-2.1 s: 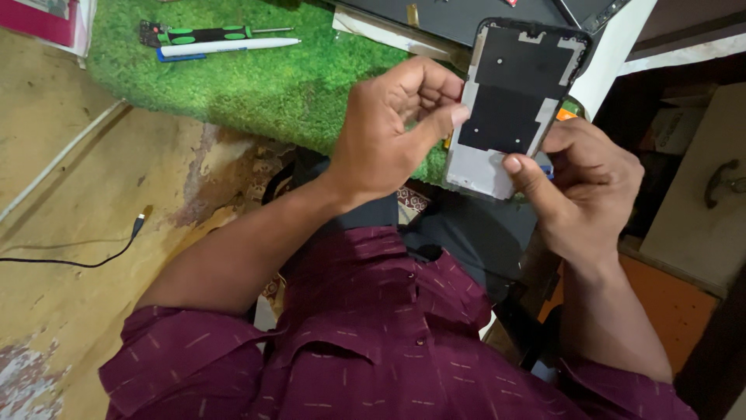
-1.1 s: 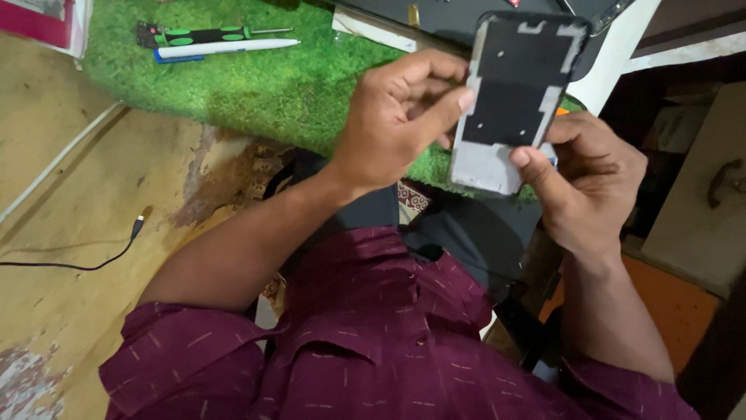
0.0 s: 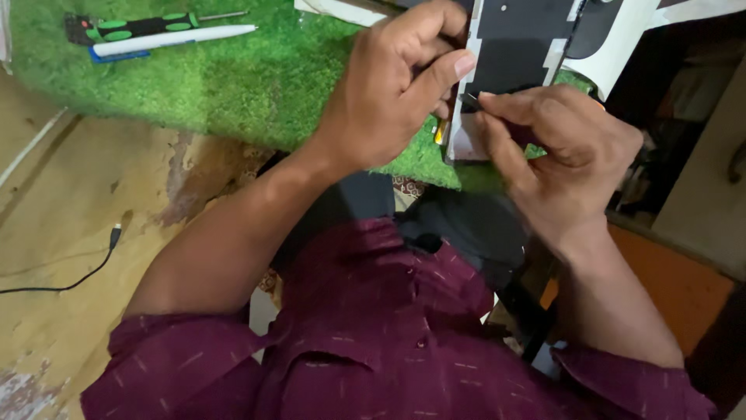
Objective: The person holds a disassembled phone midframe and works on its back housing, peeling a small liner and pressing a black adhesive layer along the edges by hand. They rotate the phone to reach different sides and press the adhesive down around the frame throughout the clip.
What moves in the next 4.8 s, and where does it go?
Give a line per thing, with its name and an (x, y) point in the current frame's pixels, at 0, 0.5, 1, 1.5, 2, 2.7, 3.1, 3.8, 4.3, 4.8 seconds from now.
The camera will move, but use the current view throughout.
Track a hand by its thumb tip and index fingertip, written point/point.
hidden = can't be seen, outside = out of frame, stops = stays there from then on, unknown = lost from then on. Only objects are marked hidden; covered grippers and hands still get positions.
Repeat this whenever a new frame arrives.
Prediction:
left hand: (472, 55)/(471, 51) (465, 55)/(474, 43) (466, 55)/(469, 39) (471, 59)/(468, 53) (471, 57)/(467, 51) (471, 55)/(468, 49) (470, 57)/(467, 47) (472, 58)/(469, 52) (472, 58)/(464, 59) (463, 61)/(461, 62)
right hand: (485, 115)/(496, 98) (492, 106)/(494, 101) (485, 112)/(484, 106) (487, 103)/(489, 99) (489, 104)/(486, 107) (492, 105)/(487, 107) (491, 107)/(493, 107) (484, 111)/(485, 114) (490, 95)/(491, 102) (487, 112)/(482, 114)

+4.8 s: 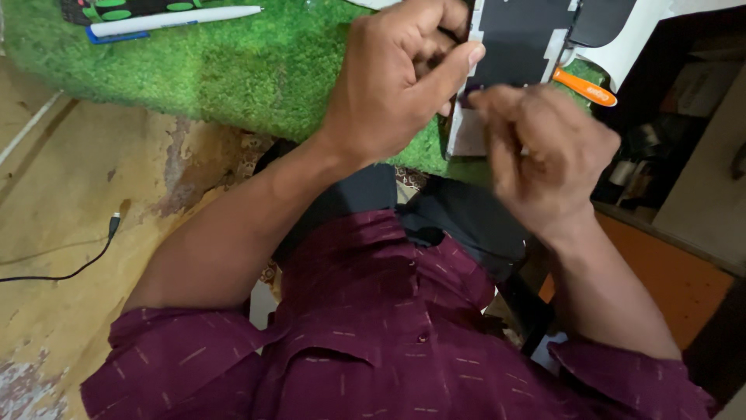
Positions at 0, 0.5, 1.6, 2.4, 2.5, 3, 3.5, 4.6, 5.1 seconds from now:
small dark scraper blade: (465, 102) (458, 127) (456, 140) (464, 106) (463, 106) (460, 115) (460, 116) (461, 111) (457, 118)
left hand: (471, 50)/(469, 51) (474, 39)/(463, 46) (477, 36)/(472, 38) (477, 39)/(473, 46) (476, 37)/(468, 53) (478, 38)/(471, 47) (475, 36)/(451, 71) (477, 37)/(458, 66) (472, 35)/(449, 73)
right hand: (494, 104)/(489, 105) (474, 125)/(478, 132) (466, 134)/(472, 132) (488, 105)/(485, 108) (484, 106)/(485, 103) (481, 109)/(480, 111) (482, 114)/(478, 123) (483, 106)/(486, 116) (482, 119)/(487, 132)

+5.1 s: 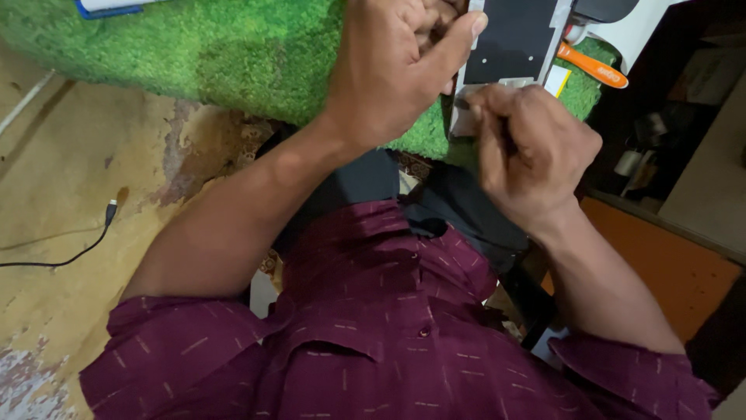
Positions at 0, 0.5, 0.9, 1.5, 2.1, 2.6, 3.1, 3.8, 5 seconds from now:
phone midframe with black sheet: (515, 24) (514, 23) (512, 23) (511, 21) (517, 14) (584, 8) (582, 9) (573, 13) (564, 12)
small dark scraper blade: (462, 104) (457, 124) hidden hidden hidden hidden hidden hidden hidden
left hand: (479, 16)/(455, 57) (480, 14)/(448, 55) (477, 15)/(452, 56) (476, 12)/(449, 54) (474, 6)/(481, 23) (491, 130)/(460, 113) (473, 96)/(469, 106) (472, 83)/(455, 93) (470, 102)/(486, 43)
right hand: (488, 105)/(492, 118) (473, 118)/(476, 121) (469, 125)/(469, 125) (467, 138)/(465, 129) (564, 95)/(549, 75) (552, 97)/(558, 94) (551, 100)/(556, 100) (535, 99)/(547, 109) (538, 100)/(545, 110)

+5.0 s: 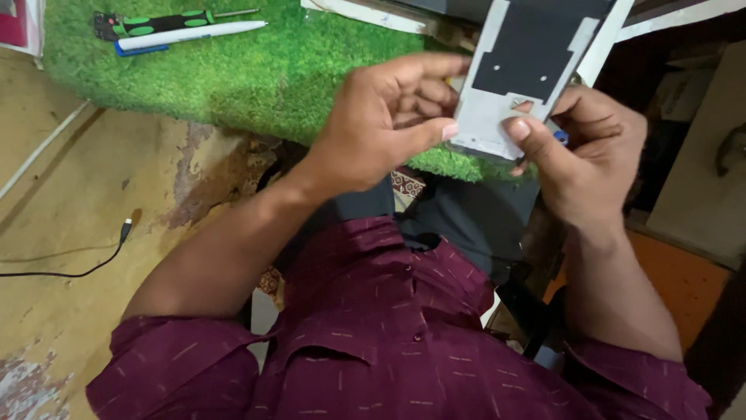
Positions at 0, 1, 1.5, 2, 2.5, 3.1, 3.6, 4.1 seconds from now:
phone midframe with black sheet: (532, 42) (509, 61) (533, 42) (521, 50) (518, 53) (567, 30) (526, 37) (512, 40)
left hand: (454, 121)/(465, 69) (451, 88)/(447, 80) (432, 66)/(422, 84) (452, 66)/(456, 80) (453, 99)/(466, 77) (459, 112)/(473, 98) (453, 83)/(475, 60) (460, 69)/(455, 63)
right hand: (517, 119)/(525, 128) (494, 136)/(502, 143) (516, 119)/(519, 131) (505, 126)/(510, 134) (506, 128)/(520, 132) (537, 110)/(539, 119) (513, 115)/(515, 114) (491, 114)/(498, 100)

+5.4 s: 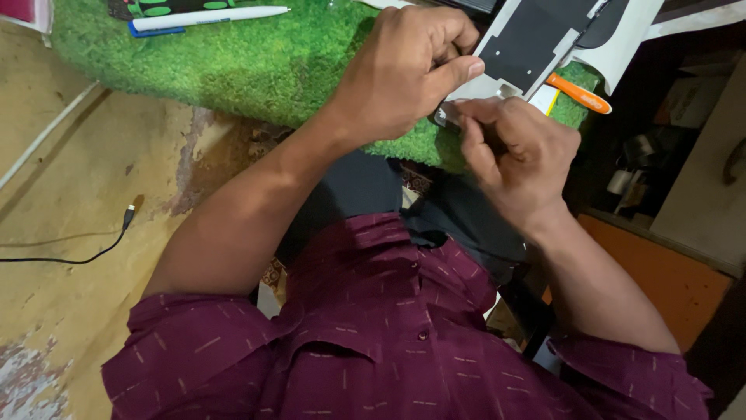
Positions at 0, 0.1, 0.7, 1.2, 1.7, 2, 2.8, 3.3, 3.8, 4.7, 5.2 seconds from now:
right hand: (468, 118)/(467, 112) (467, 121)/(467, 117) (469, 126)/(467, 119) (467, 121)/(462, 118) (474, 105)/(474, 113) (469, 115)/(466, 118) (475, 110)/(474, 117) (472, 119)/(465, 115) (474, 106)/(478, 117) (472, 121)/(455, 116) (481, 106)/(476, 112)

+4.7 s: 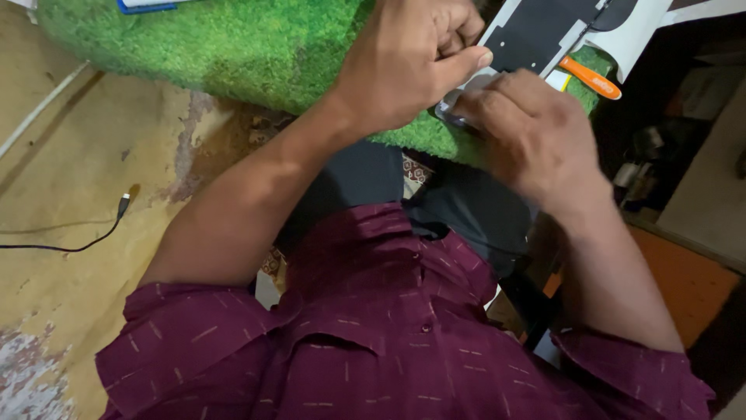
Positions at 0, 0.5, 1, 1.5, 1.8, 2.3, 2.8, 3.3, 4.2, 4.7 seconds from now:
phone midframe with black sheet: (537, 29) (538, 30) (541, 28) (541, 29) (542, 27) (539, 26) (539, 27) (546, 28) (625, 39) (615, 44)
small dark scraper blade: (451, 117) (455, 99) (460, 98) (460, 98) (463, 97) (449, 109) (457, 118) (593, 59) hidden hidden
left hand: (485, 54)/(472, 57) (485, 51)/(474, 56) (487, 51)/(471, 56) (491, 50)/(474, 52) (492, 51)/(479, 48) (492, 51)/(475, 45) (489, 52)/(475, 50) (490, 45)/(497, 41) (480, 58)/(471, 26) (470, 21)/(482, 19)
right hand: (476, 110)/(459, 104) (487, 94)/(481, 100) (485, 95)/(480, 99) (487, 94)/(480, 97) (486, 93)/(482, 99) (478, 112)/(458, 102) (497, 125)/(462, 103) (628, 55)/(608, 57) (617, 82)/(596, 91) (610, 89)/(585, 103)

